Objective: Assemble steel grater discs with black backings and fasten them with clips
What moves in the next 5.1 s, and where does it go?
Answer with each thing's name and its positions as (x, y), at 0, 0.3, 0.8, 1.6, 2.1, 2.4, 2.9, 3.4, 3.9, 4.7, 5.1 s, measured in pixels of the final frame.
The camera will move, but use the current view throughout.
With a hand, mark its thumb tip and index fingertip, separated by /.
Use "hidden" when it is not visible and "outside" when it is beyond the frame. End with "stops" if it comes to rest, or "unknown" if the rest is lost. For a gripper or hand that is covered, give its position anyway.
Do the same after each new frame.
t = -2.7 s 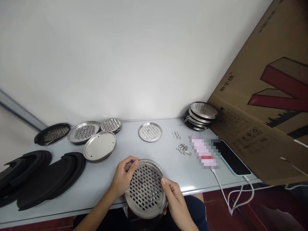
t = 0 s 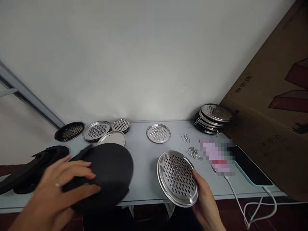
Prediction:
large perforated steel grater disc: (178, 178) (175, 177) (160, 190) (161, 179) hidden hidden hidden hidden hidden hidden hidden
round black backing: hidden (145, 192) (158, 192) (158, 179) (154, 173) (153, 174) (150, 178) (151, 170) stops
small metal hook clip: hidden hidden hidden hidden hidden hidden hidden (196, 161) (198, 167) (198, 167) (178, 178)
small metal connecting clip: hidden hidden hidden hidden hidden hidden hidden hidden (186, 137) (188, 160) (174, 182)
right hand: (192, 168)/(185, 167) (190, 167)/(188, 165) (173, 173)/(170, 166) (170, 167)/(170, 158) (171, 171)/(174, 179) (167, 175)/(170, 184) (201, 162)/(198, 156) (201, 165)/(197, 162) (204, 171)/(201, 171) (199, 166)/(197, 171) (180, 175)/(179, 181)

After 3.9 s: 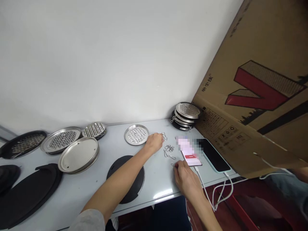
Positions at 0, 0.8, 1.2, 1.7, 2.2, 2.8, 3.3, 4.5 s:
small metal hook clip: (173, 165) (169, 167) (147, 184) (142, 189) (146, 196) (144, 209) (145, 210) (145, 198)
small metal connecting clip: (163, 137) (161, 161) (142, 190) (140, 199) (146, 206) (141, 210) (143, 211) (140, 197)
left hand: (164, 143)/(162, 138) (158, 161)/(159, 163) (141, 188)/(141, 195) (135, 199)/(139, 203) (140, 205)/(142, 212) (139, 206)/(139, 213) (141, 208)/(139, 215) (139, 204)/(140, 206)
right hand: (178, 168)/(176, 169) (169, 166)/(168, 171) (148, 181)/(148, 187) (143, 183)/(144, 190) (147, 188)/(148, 193) (145, 205)/(143, 212) (145, 204)/(146, 212) (147, 195)/(144, 198)

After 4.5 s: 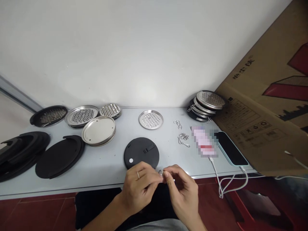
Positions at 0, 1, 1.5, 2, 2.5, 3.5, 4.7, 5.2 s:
round black backing: (141, 155) (141, 155) (141, 155) (142, 158) (141, 163) stops
small metal hook clip: (164, 175) (159, 181) (161, 177) (161, 147) (150, 144) (149, 144) (150, 144) hidden
small metal connecting clip: (161, 173) (156, 179) (158, 182) (159, 146) (148, 144) (148, 144) (148, 144) hidden
left hand: (159, 178)/(162, 180) (156, 183)/(156, 180) (161, 171)/(160, 182) (149, 155)/(150, 141) (147, 157)/(144, 142) (145, 152)/(148, 142) stops
right hand: (165, 173)/(163, 175) (159, 171)/(159, 175) (160, 176)/(157, 174) (162, 146)/(158, 148) (151, 144)/(147, 145) (153, 147)/(146, 144) stops

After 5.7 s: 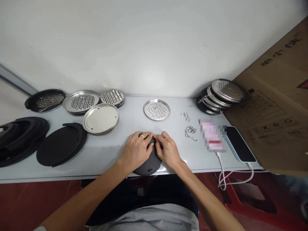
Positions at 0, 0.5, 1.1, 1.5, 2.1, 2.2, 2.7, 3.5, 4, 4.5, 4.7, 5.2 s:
large perforated steel grater disc: hidden hidden hidden hidden (177, 135) (197, 119) (238, 82) (230, 80) (233, 81) (241, 81) stops
round black backing: (145, 155) (145, 154) (147, 155) (145, 156) (179, 132) (198, 116) (240, 83) (232, 80) (235, 81) (243, 81) stops
small metal hook clip: hidden hidden (162, 136) (159, 134) (171, 136) (173, 136) hidden hidden hidden hidden hidden hidden
small metal connecting clip: hidden hidden (160, 138) (158, 137) (174, 133) (177, 132) hidden hidden hidden hidden hidden hidden
plain round steel plate: (101, 118) (101, 118) (101, 118) (101, 118) (101, 118) (101, 118) (101, 118) (101, 118) (101, 118) (101, 118) (100, 118) (148, 138)
left hand: (151, 143)/(154, 135) (151, 142)/(155, 135) (151, 140)/(154, 130) (130, 141)/(134, 135) (126, 140)/(132, 136) (126, 141)/(132, 136) (129, 143)/(134, 136) (130, 143)/(134, 138) (130, 144)/(135, 138) (116, 137)/(116, 127) (104, 131)/(107, 127) (136, 153)/(147, 155)
right hand: (158, 141)/(151, 137) (159, 141)/(153, 140) (166, 135)/(164, 133) (154, 177)/(150, 161) (193, 135)/(188, 139) (213, 123)/(206, 127) (250, 89)/(247, 95) (236, 93)/(234, 99) (232, 93)/(232, 91) (197, 122)/(203, 112) (172, 145)/(173, 136) (178, 143)/(178, 135)

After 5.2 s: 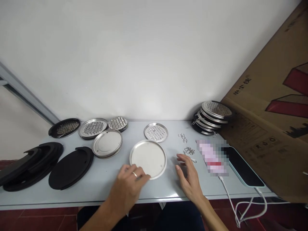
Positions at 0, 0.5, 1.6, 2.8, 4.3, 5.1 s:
plain round steel plate: (148, 160) (156, 173) (158, 173) (157, 173) (158, 175) (156, 173)
small perforated steel grater disc: (117, 123) (117, 123) (153, 177) (158, 171) (158, 173) (156, 172)
left hand: (137, 174)/(147, 177) (140, 149)/(139, 139) (152, 196)/(159, 158) (147, 190)/(150, 159) (154, 203)/(154, 164) (154, 196)/(151, 160)
right hand: (176, 165)/(175, 156) (169, 167)/(167, 166) (176, 162)/(173, 162) (166, 171)/(165, 160) (162, 182)/(164, 164) (156, 187)/(158, 159)

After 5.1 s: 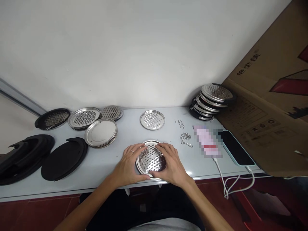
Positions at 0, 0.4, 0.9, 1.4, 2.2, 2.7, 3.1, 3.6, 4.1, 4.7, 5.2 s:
left hand: (151, 181)/(147, 148) (149, 181)/(145, 147) (144, 166)/(147, 152) (138, 161)/(147, 150) (141, 161)/(148, 149) (143, 160)/(149, 149) (142, 163)/(150, 149) (144, 165)/(156, 146) (147, 170)/(152, 153) (146, 172)/(151, 151) (147, 172)/(150, 150)
right hand: (153, 172)/(154, 146) (155, 174)/(156, 149) (152, 170)/(155, 148) (151, 175)/(154, 148) (154, 170)/(154, 149) (163, 173)/(163, 153) (163, 172)/(163, 155) (163, 173)/(163, 155) (168, 174)/(168, 164) (167, 178)/(167, 169) (164, 175)/(166, 169)

